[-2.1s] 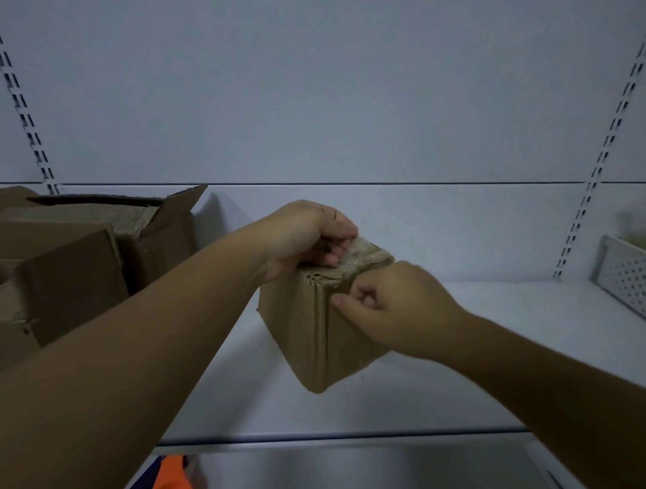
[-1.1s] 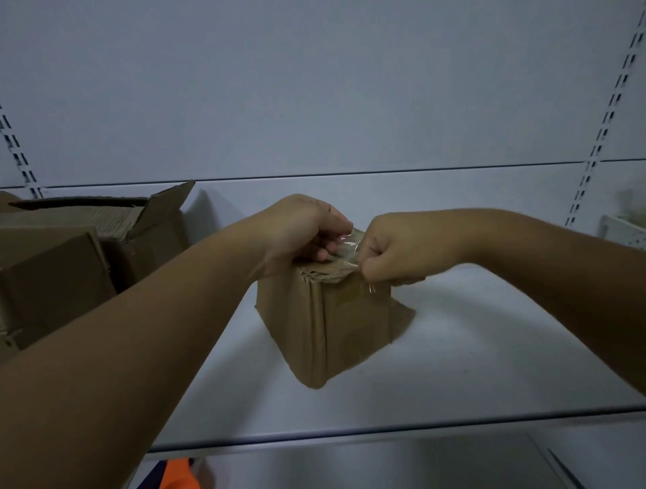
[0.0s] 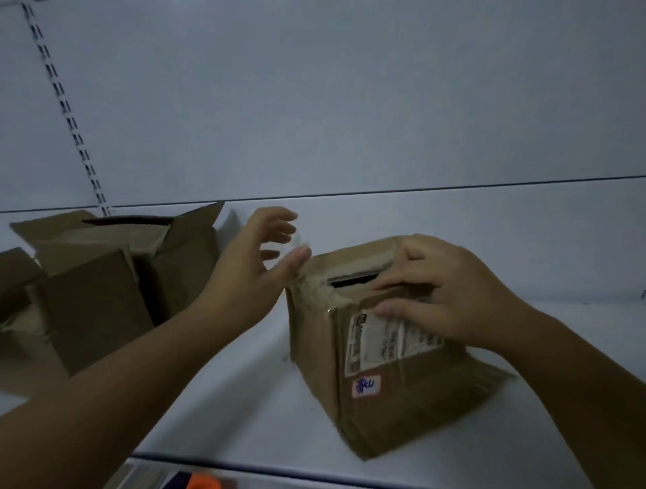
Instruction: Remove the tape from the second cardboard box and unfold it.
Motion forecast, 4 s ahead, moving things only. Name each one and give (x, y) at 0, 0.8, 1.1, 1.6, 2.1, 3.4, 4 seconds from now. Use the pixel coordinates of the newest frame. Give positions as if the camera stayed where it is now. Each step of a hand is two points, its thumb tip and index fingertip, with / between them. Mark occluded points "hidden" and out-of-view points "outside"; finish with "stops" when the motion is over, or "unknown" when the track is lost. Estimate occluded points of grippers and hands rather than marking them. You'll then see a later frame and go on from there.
small cardboard box with white label and red-edged sticker: (382, 348) (373, 338) (382, 337) (378, 340) (382, 336) (336, 347) (318, 350)
strip of clear packing tape: (306, 264) (305, 275) (305, 273) (310, 256) (327, 258) (327, 231) (307, 249)
left hand: (308, 246)/(302, 217) (339, 316)/(311, 347) (339, 307)/(318, 313) (309, 249)/(310, 247) (333, 283)/(340, 240) (365, 252)/(336, 220) (297, 327)/(275, 260)
right hand: (372, 307)/(365, 284) (358, 300)/(352, 279) (357, 304)/(347, 274) (379, 298)/(360, 280) (385, 292)/(379, 288) (317, 273)/(318, 248) (307, 261)/(328, 279)

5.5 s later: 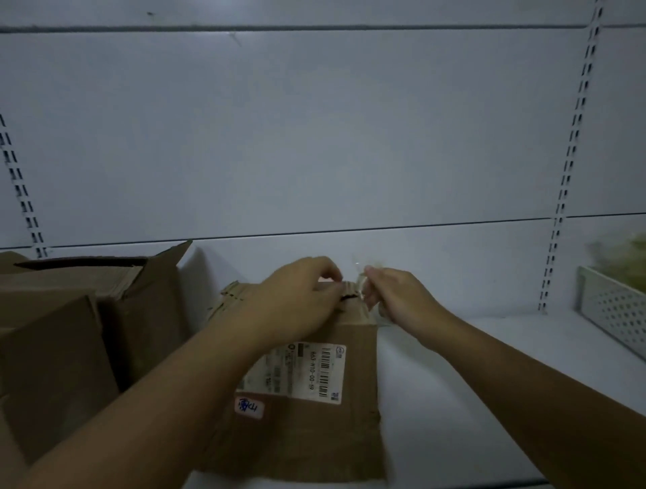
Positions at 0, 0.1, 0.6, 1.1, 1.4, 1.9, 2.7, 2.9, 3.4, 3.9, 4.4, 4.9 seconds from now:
small cardboard box with white label and red-edged sticker: (298, 381) (304, 378) (315, 373) (378, 308) (378, 308) (378, 308) (378, 308) (378, 308) (378, 308) (378, 308) (378, 308) (348, 376)
strip of clear packing tape: (362, 282) (369, 285) (427, 346) (423, 297) (523, 237) outside hidden hidden hidden hidden hidden hidden
left hand: (344, 278)/(349, 275) (369, 275)/(361, 267) (360, 283)/(348, 267) (389, 239)/(387, 249) (477, 206)/(476, 219) outside outside outside outside (643, 256)/outside (535, 209)/(510, 210) (314, 289)/(317, 300)
right hand: (365, 263)/(359, 294) (363, 266)/(362, 298) (416, 334)/(436, 354) (417, 317)/(416, 305) (523, 248)/(519, 234) outside outside outside outside outside (563, 249)/(542, 229) (340, 279)/(324, 266)

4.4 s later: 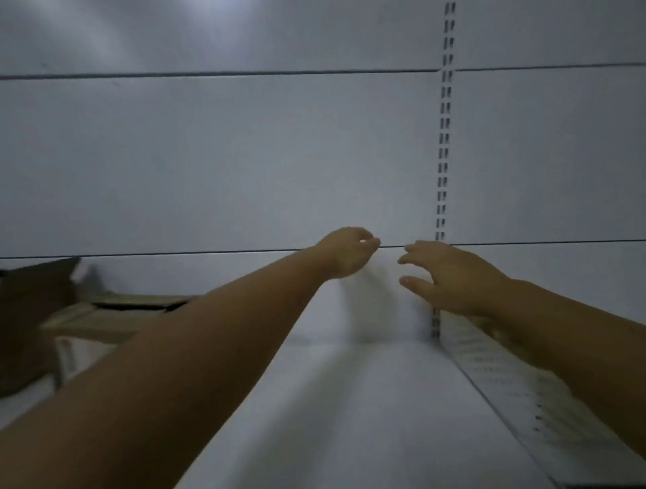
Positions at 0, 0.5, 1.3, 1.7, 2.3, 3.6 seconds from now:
small cardboard box with white label and red-edged sticker: (106, 328) (57, 378) (71, 362) (61, 373) (18, 363) (104, 394)
left hand: (376, 237)/(370, 237) (141, 304)/(146, 314) (140, 452)/(167, 441) (168, 425)/(194, 378) (142, 341)/(108, 308) (79, 416)/(112, 371)
right hand: (397, 276)/(394, 256) (192, 296)/(192, 284) (220, 275)/(226, 277) (212, 294)/(214, 298) (194, 309)/(180, 303) (215, 354)/(205, 327)

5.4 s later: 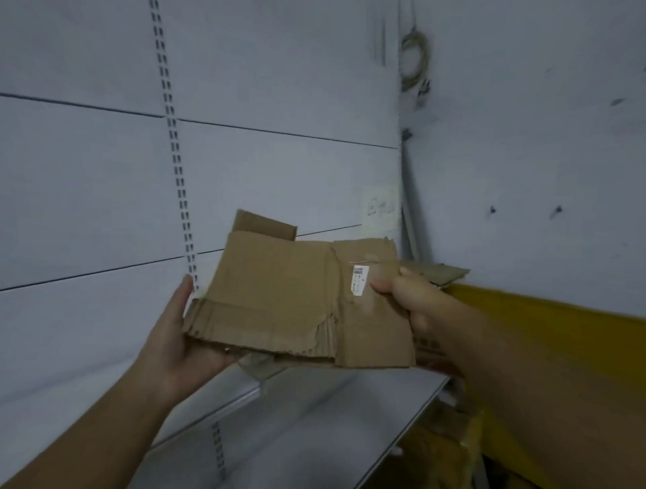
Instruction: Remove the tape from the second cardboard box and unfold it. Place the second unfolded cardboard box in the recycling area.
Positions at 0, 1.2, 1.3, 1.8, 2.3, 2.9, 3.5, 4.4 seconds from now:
small cardboard box with white label and red-edged sticker: (303, 299) (425, 262) (423, 260) (407, 265) (404, 271) (398, 282) (397, 284) hidden
left hand: (198, 277)/(248, 288) (400, 264)/(392, 258) (396, 261)/(387, 254) (371, 263)/(359, 258) (373, 265)/(362, 261) (382, 284)/(370, 278) (364, 257)/(346, 254) (112, 392)/(43, 404)
right hand: (370, 283)/(367, 271) (472, 249)/(471, 251) (468, 252)/(465, 251) (436, 263)/(428, 266) (412, 267)/(401, 248) (391, 274)/(377, 270) (375, 279)/(358, 271) (178, 422)/(132, 404)

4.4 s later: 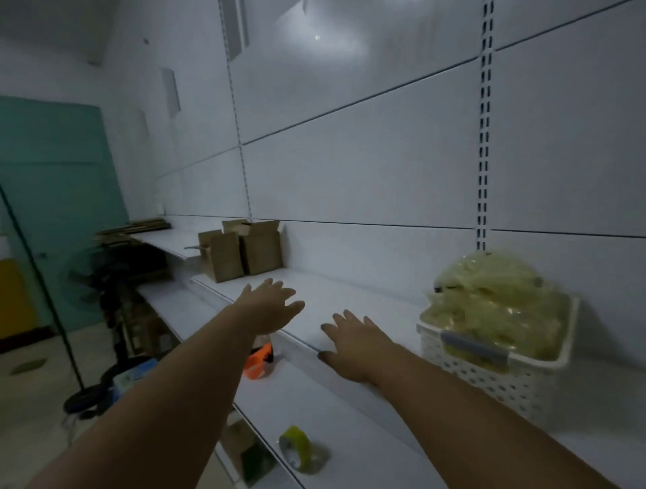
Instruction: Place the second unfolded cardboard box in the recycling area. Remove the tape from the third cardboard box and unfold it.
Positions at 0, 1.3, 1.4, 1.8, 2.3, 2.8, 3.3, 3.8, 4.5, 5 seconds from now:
small taped cardboard box with scribbled white label: (220, 256) (220, 256) (220, 256) (216, 260) (199, 236) (270, 231) (278, 270) (287, 283) (281, 281) (278, 277)
left hand: (303, 301)/(295, 287) (203, 256)/(208, 251) (199, 257)/(205, 249) (201, 249)/(204, 236) (171, 220)/(171, 205) (235, 215)/(237, 205) (276, 238)/(284, 243) (279, 240)/(289, 242) (265, 253)/(272, 257) (260, 249)/(274, 258)
right hand: (318, 349)/(322, 319) (226, 257)/(231, 238) (222, 255)/(225, 233) (201, 259)/(216, 233) (195, 234)/(199, 223) (270, 229)/(267, 236) (246, 261)/(259, 233) (261, 283)/(275, 260) (272, 275)/(278, 274) (266, 262)/(270, 266)

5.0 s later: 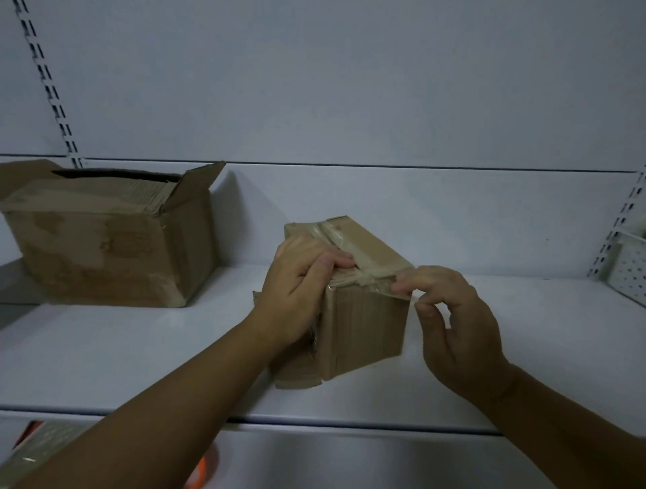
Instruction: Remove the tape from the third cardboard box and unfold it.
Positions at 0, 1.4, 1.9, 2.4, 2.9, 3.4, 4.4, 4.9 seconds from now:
small taped cardboard box with scribbled white label: (338, 300) (343, 293) (342, 293) (349, 295) (347, 296) (361, 311) (355, 301) (355, 298)
left hand: (324, 246)/(351, 261) (393, 301)/(381, 256) (391, 303)/(377, 254) (386, 303)/(381, 245) (387, 299)/(385, 243) (350, 295)/(382, 242) (359, 301)/(348, 304) (357, 298)/(344, 314)
right hand: (421, 284)/(408, 289) (404, 283)/(415, 262) (435, 264)/(423, 279) (414, 275)/(417, 287) (422, 269)/(432, 290) (357, 252)/(342, 241) (352, 250)/(342, 241) (351, 248)/(340, 242)

